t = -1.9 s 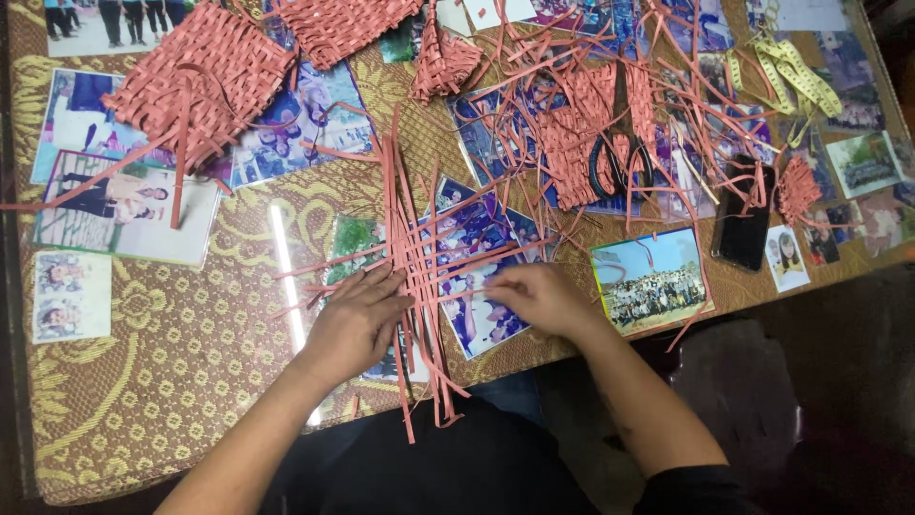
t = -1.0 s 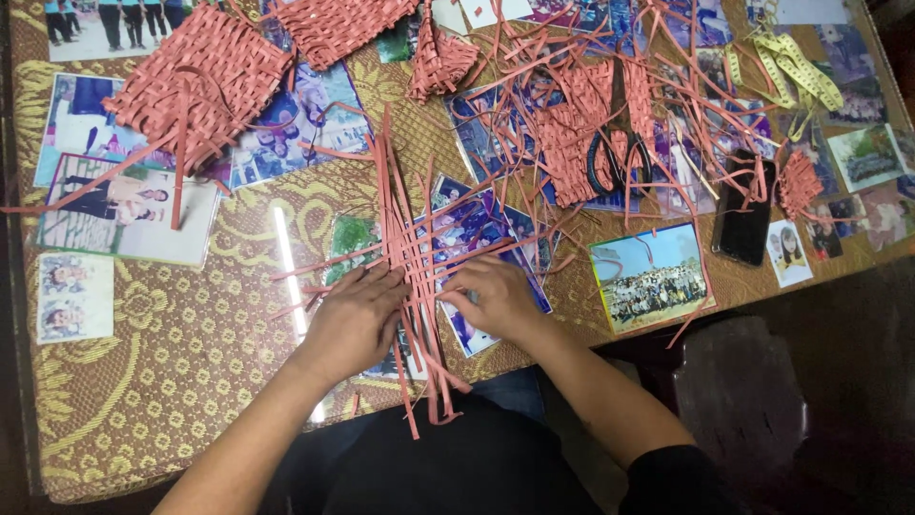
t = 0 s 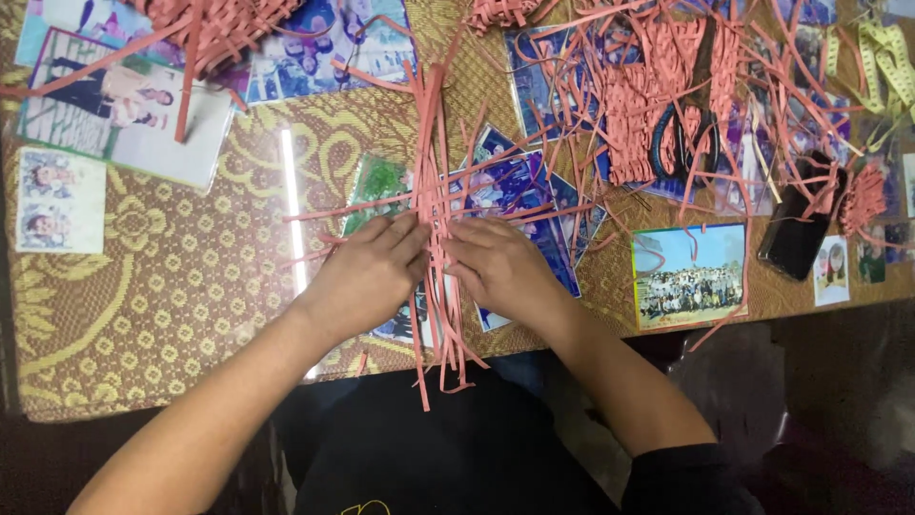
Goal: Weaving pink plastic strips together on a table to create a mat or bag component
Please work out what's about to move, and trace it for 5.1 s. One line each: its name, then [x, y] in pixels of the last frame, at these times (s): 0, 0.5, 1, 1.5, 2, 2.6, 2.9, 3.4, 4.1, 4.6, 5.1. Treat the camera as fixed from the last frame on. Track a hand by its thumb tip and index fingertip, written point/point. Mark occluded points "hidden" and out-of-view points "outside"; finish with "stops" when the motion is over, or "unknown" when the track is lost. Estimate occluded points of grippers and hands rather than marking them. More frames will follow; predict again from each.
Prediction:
partly woven pink strip lattice: [436, 232] [434, 216] [434, 218] [444, 221] [449, 211] [442, 224] [440, 220] [436, 218] [437, 225] [435, 220] [442, 213]
left hand: [420, 266]/[427, 256] [419, 264]/[424, 242] [412, 266]/[429, 240] [426, 259]/[432, 236] [432, 257]/[438, 222] [426, 261]/[422, 235] [426, 261]/[413, 228] [420, 262]/[411, 231] [405, 258]/[408, 233] [417, 251]/[418, 232] [432, 247]/[423, 222]
right hand: [444, 266]/[443, 246] [444, 260]/[444, 246] [450, 251]/[447, 243] [453, 248]/[469, 212] [458, 246]/[472, 213] [450, 249]/[451, 227] [451, 249]/[451, 227] [446, 251]/[448, 231] [453, 258]/[453, 213] [449, 255]/[452, 216] [456, 226]/[456, 206]

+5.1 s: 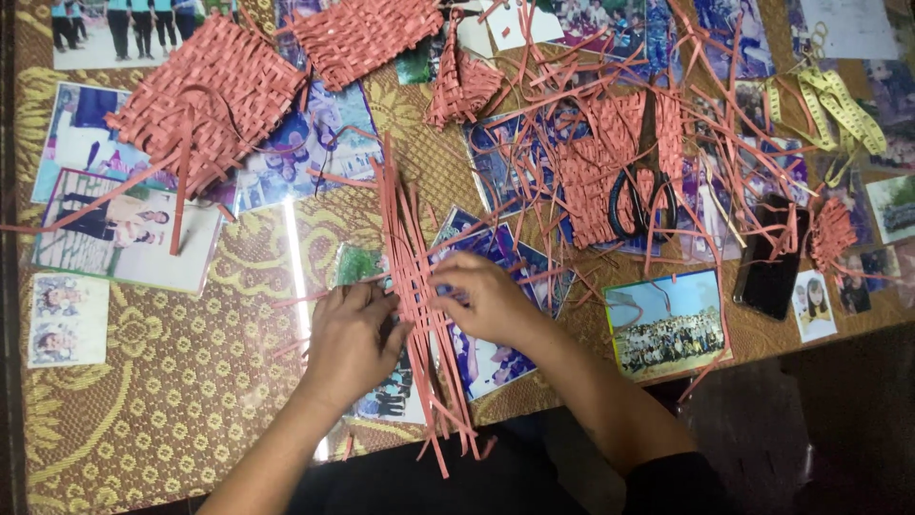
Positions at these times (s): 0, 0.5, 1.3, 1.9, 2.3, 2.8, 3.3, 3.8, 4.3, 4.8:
left hand: [407, 326]/[397, 303] [416, 302]/[408, 293] [421, 295]/[400, 283] [420, 293]/[391, 274] [423, 292]/[396, 276] [424, 289]/[401, 262] [423, 289]/[404, 262] [422, 289]/[407, 264] [402, 317]/[401, 293] [413, 326]/[406, 295]
right hand: [428, 304]/[427, 285] [433, 289]/[432, 282] [432, 290]/[423, 263] [435, 289]/[428, 267] [438, 290]/[432, 272] [431, 291]/[427, 244] [430, 285]/[425, 255] [431, 282]/[427, 262] [440, 295]/[446, 271] [445, 301]/[442, 276]

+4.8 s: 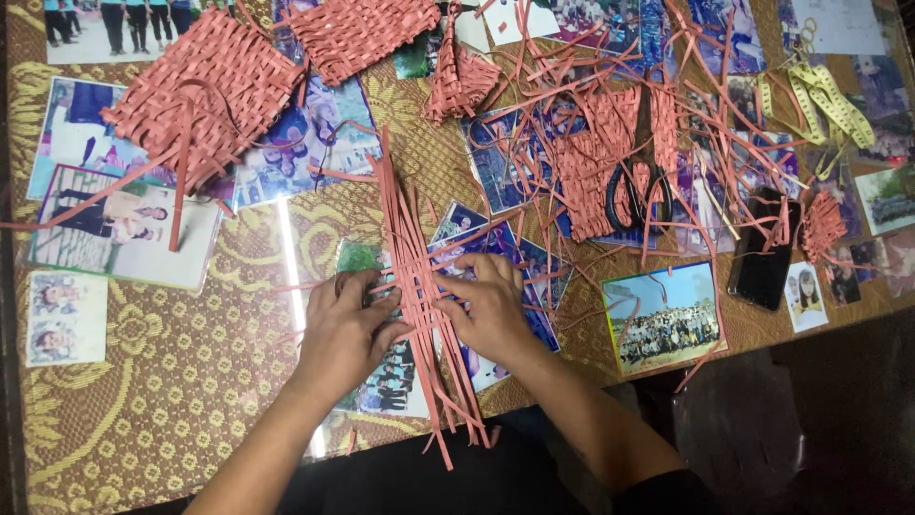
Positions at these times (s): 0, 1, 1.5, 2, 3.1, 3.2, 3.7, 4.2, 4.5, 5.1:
partly woven pink strip lattice: [417, 293] [408, 322] [408, 332] [402, 324] [405, 335] [406, 338] [402, 330] [403, 328] [399, 322] [405, 319]
left hand: [409, 328]/[402, 297] [392, 349]/[387, 317] [398, 359]/[388, 333] [397, 359]/[389, 340] [401, 365]/[394, 341] [401, 366]/[393, 342] [398, 364]/[389, 340] [401, 348]/[384, 320] [401, 341]/[378, 314] [402, 341]/[385, 308]
right hand: [441, 303]/[437, 278] [411, 390]/[410, 354] [434, 346]/[429, 321] [427, 346]/[423, 324] [423, 356]/[420, 328] [428, 358]/[421, 325] [419, 350]/[413, 315] [403, 334]/[410, 305] [400, 331]/[413, 303] [404, 328]/[416, 300]

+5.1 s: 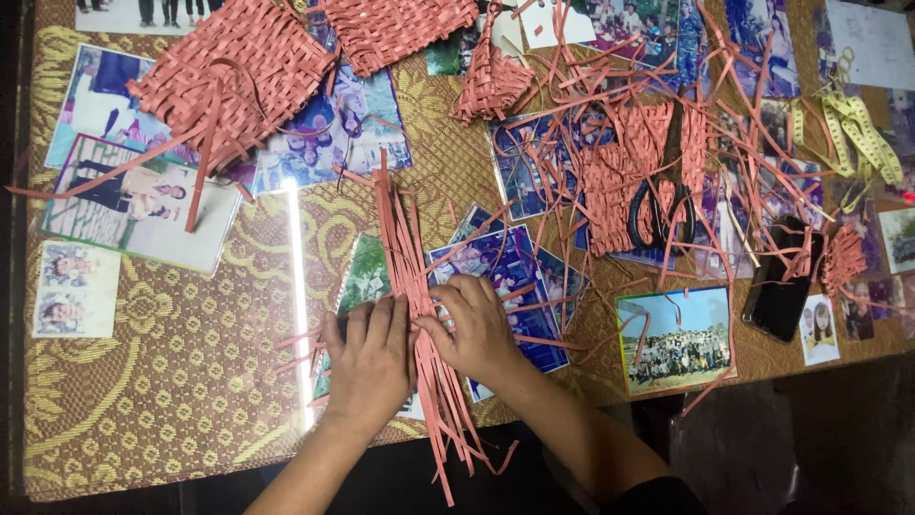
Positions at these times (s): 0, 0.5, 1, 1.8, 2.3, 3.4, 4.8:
partly woven pink strip lattice: [420, 309] [423, 316] [421, 316] [425, 325] [426, 332] [419, 318] [427, 339]
left hand: [415, 332]/[401, 297] [419, 334]/[404, 302] [418, 335]/[405, 303] [417, 335]/[405, 303] [414, 347]/[422, 332] [406, 363]/[409, 344] [415, 388]/[419, 363]
right hand: [418, 318]/[432, 291] [415, 322]/[431, 277] [413, 323]/[420, 277] [446, 304]/[443, 290] [451, 338]/[442, 336] [454, 331]/[436, 332] [449, 357]/[444, 350]

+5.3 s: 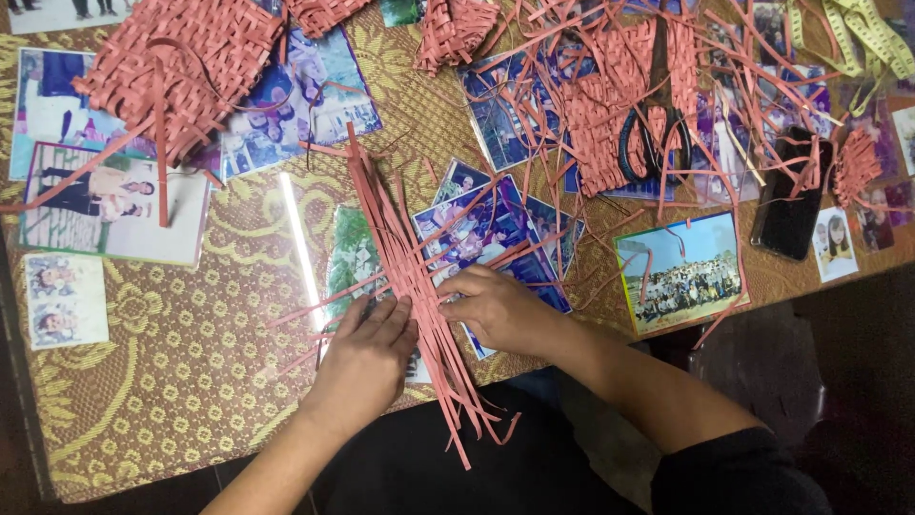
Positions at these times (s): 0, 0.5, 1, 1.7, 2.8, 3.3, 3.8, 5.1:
partly woven pink strip lattice: [420, 298] [420, 290] [408, 283] [408, 273] [424, 276] [422, 286] stops
single loose pink strip: hidden hidden hidden hidden hidden [784, 105] outside outside
left hand: [406, 351]/[417, 326] [399, 345]/[415, 320] [403, 280]/[385, 263] [403, 271]/[384, 267] [436, 310]/[435, 281] [446, 338]/[433, 294] [452, 341]/[438, 299] [452, 342]/[439, 302]
right hand: [457, 311]/[441, 313] [457, 304]/[438, 305] [414, 268]/[407, 251] [416, 261]/[419, 245] [708, 150]/[698, 145] [742, 120]/[750, 114] outside outside

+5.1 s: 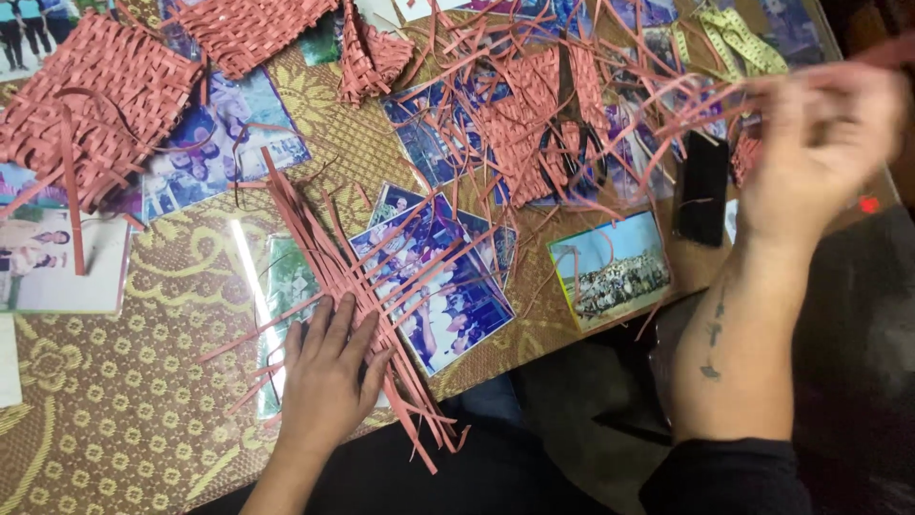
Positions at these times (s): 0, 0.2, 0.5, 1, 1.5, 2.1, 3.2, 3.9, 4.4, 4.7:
single loose pink strip: [801, 79] [822, 121] [624, 223] [551, 243] [582, 192] [680, 237] [649, 116] [806, 241] [476, 267] [421, 179]
left hand: [390, 354]/[375, 316] [390, 355]/[372, 320] [389, 355]/[373, 330] [385, 355]/[372, 338] [381, 352]/[370, 337] [377, 354]/[366, 335] [382, 345]/[368, 330] [369, 346]/[365, 329] stops
right hand: [814, 76]/[831, 83] [865, 133]/[876, 131] [621, 216]/[623, 220] [599, 237]/[596, 234] [620, 204]/[592, 195] [750, 241]/[774, 235] [645, 162]/[653, 132] [775, 249]/[790, 236] [488, 289]/[476, 288] [430, 195]/[428, 193]

